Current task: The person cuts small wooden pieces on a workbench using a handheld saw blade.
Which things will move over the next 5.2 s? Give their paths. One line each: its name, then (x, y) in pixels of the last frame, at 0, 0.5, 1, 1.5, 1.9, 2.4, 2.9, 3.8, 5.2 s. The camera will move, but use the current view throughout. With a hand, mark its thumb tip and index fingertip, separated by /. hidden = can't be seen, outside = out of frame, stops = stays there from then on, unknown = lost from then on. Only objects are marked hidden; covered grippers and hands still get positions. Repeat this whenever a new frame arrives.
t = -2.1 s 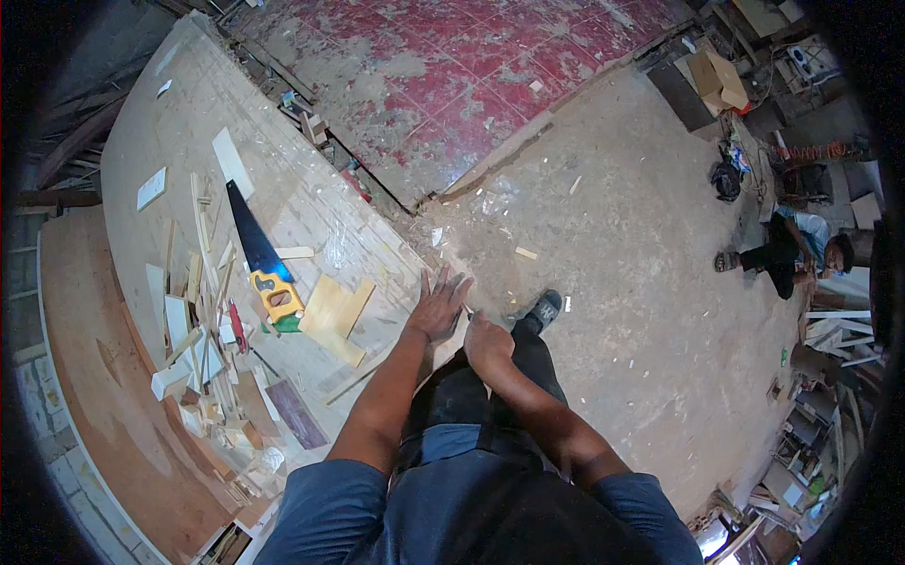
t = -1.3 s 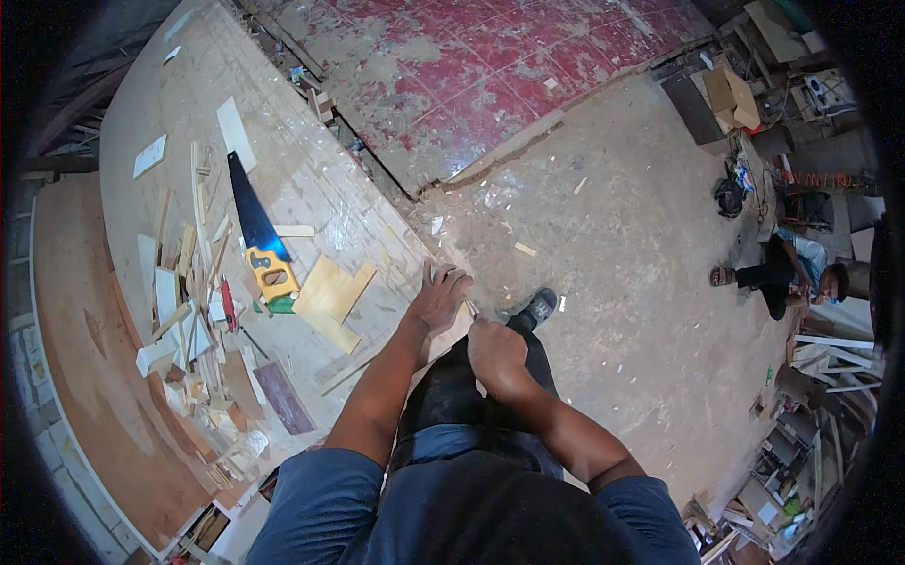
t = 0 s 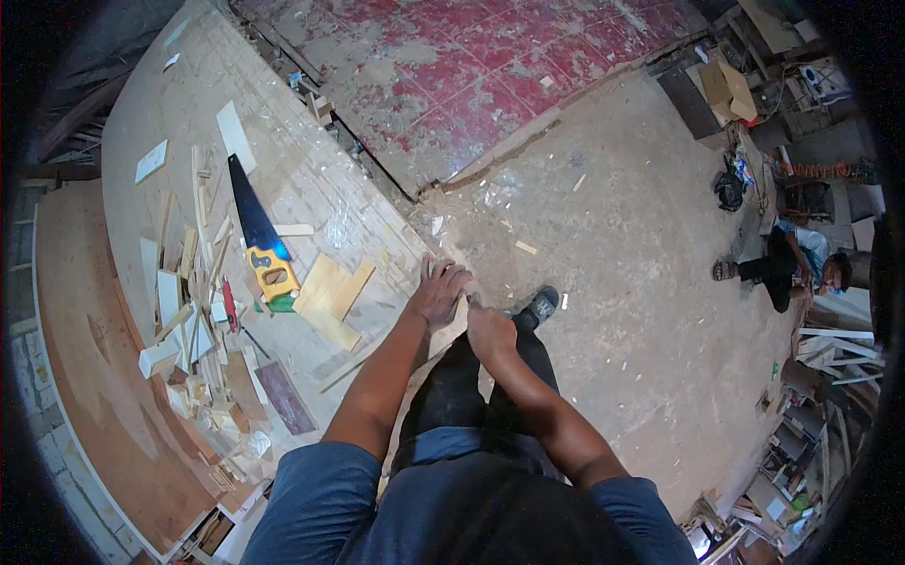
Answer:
thin dark-bladed handsaw: (465, 295) (467, 295) (466, 297) (465, 292) (465, 294) (541, 325) (547, 307) (528, 299) (466, 296)
small wooden block: hidden hidden hidden hidden hidden hidden (469, 275) hidden (397, 277)
left hand: (460, 290)/(469, 272) (457, 292)/(467, 275) (456, 294)/(466, 275) (460, 290)/(468, 271) (455, 291)/(464, 274) (455, 291)/(462, 273) (470, 285)/(472, 274) (432, 302)/(413, 279) (460, 303)/(456, 293)
right hand: (478, 314)/(481, 311) (482, 322)/(485, 317) (475, 318)/(478, 317) (475, 314)/(478, 314) (477, 322)/(479, 321) (548, 346)/(548, 350) (573, 344)/(568, 339) (551, 344)/(554, 332) (493, 343)/(496, 327)

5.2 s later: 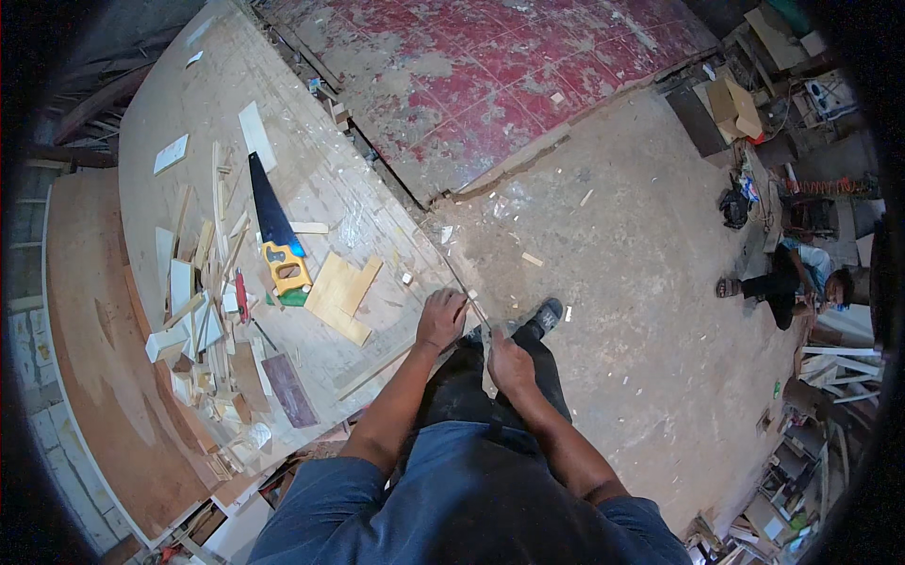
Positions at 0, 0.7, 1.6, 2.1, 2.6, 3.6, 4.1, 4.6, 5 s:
left hand: (466, 307)/(463, 297) (471, 303)/(466, 295) (472, 303)/(466, 296) (471, 302)/(466, 298) (471, 303)/(466, 297) (471, 302)/(464, 297) (465, 298)/(462, 287) (455, 295)/(452, 282) (453, 295)/(451, 281)

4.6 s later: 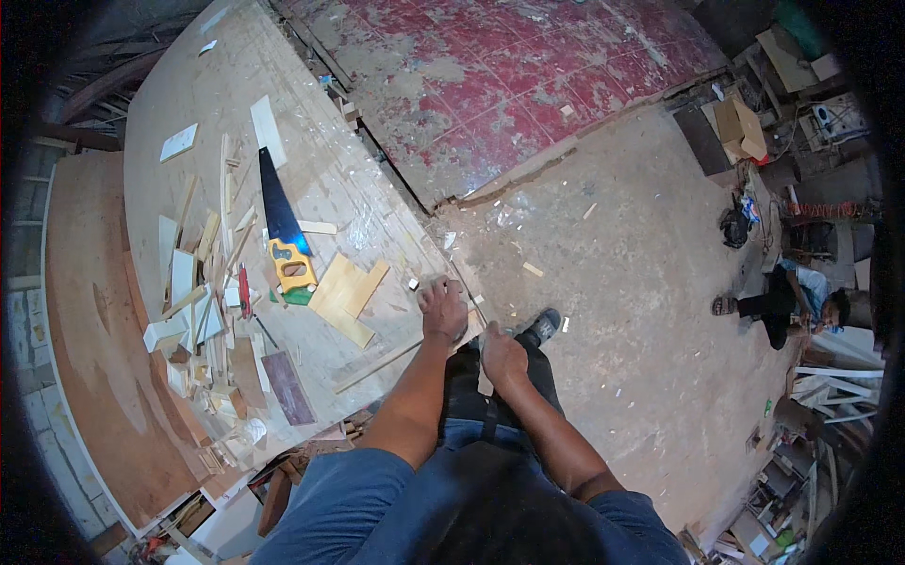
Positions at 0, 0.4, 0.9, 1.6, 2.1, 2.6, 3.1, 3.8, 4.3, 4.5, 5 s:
right hand: (492, 338)/(496, 333) (494, 342)/(499, 340) (486, 335)/(493, 329) (486, 336)/(493, 333) (485, 330)/(491, 327) (483, 324)/(488, 323) (485, 335)/(488, 336) (481, 321)/(485, 317) (484, 337)/(492, 336) (483, 321)/(493, 319) (482, 335)/(493, 333)

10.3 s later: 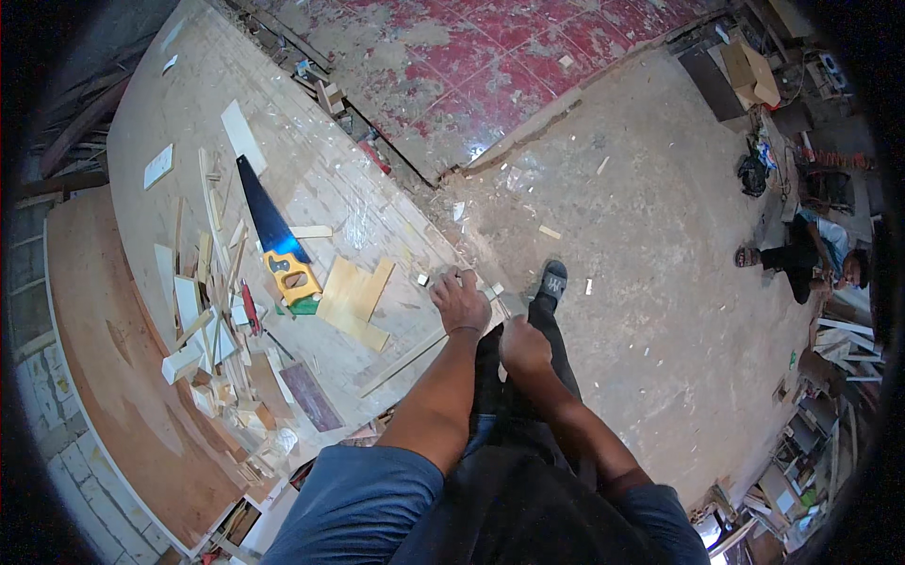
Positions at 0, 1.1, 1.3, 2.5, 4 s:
left hand: (474, 294)/(468, 277) (474, 290)/(469, 274) (474, 287)/(469, 272) (495, 297)/(502, 278) (488, 295)/(497, 274)

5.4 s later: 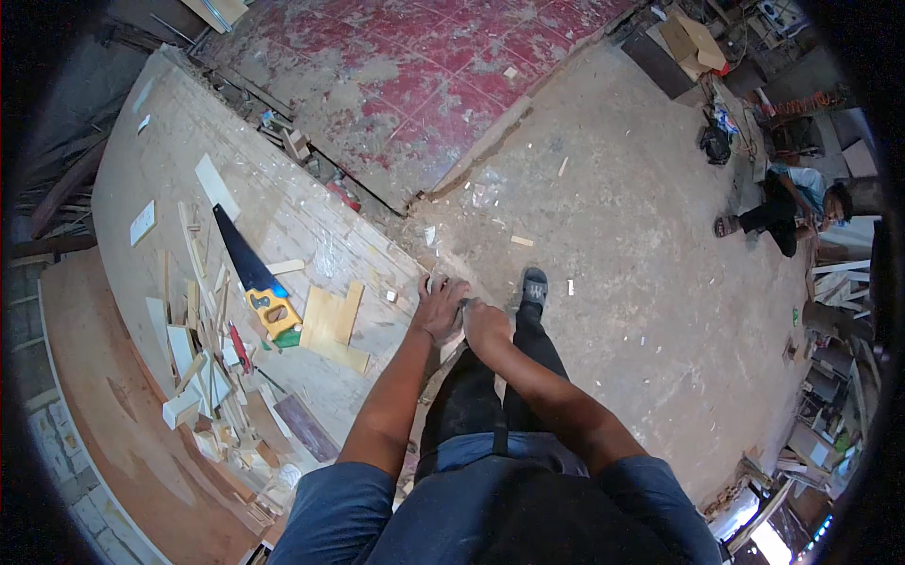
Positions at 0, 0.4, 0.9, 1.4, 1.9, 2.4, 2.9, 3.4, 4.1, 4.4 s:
thin dark-bladed handsaw: (464, 298) (462, 309) (461, 299) (461, 313) (537, 307) (553, 294) (536, 303) (523, 292) (500, 291) (472, 300)
left hand: (459, 310)/(465, 287) (453, 307)/(459, 289) (460, 307)/(465, 288) (453, 311)/(457, 290) (455, 310)/(456, 286) (390, 310)/(377, 293) (428, 331)/(416, 317) (452, 310)/(440, 296) (430, 280)/(425, 268) (430, 283)/(426, 268)
right hand: (474, 314)/(477, 315) (474, 327)/(479, 328) (470, 315)/(473, 315) (477, 332)/(482, 334) (552, 333)/(554, 336) (578, 335)/(584, 337) (569, 348)/(572, 338) (561, 348)/(565, 332) (539, 342)/(548, 334) (505, 343)/(514, 333)

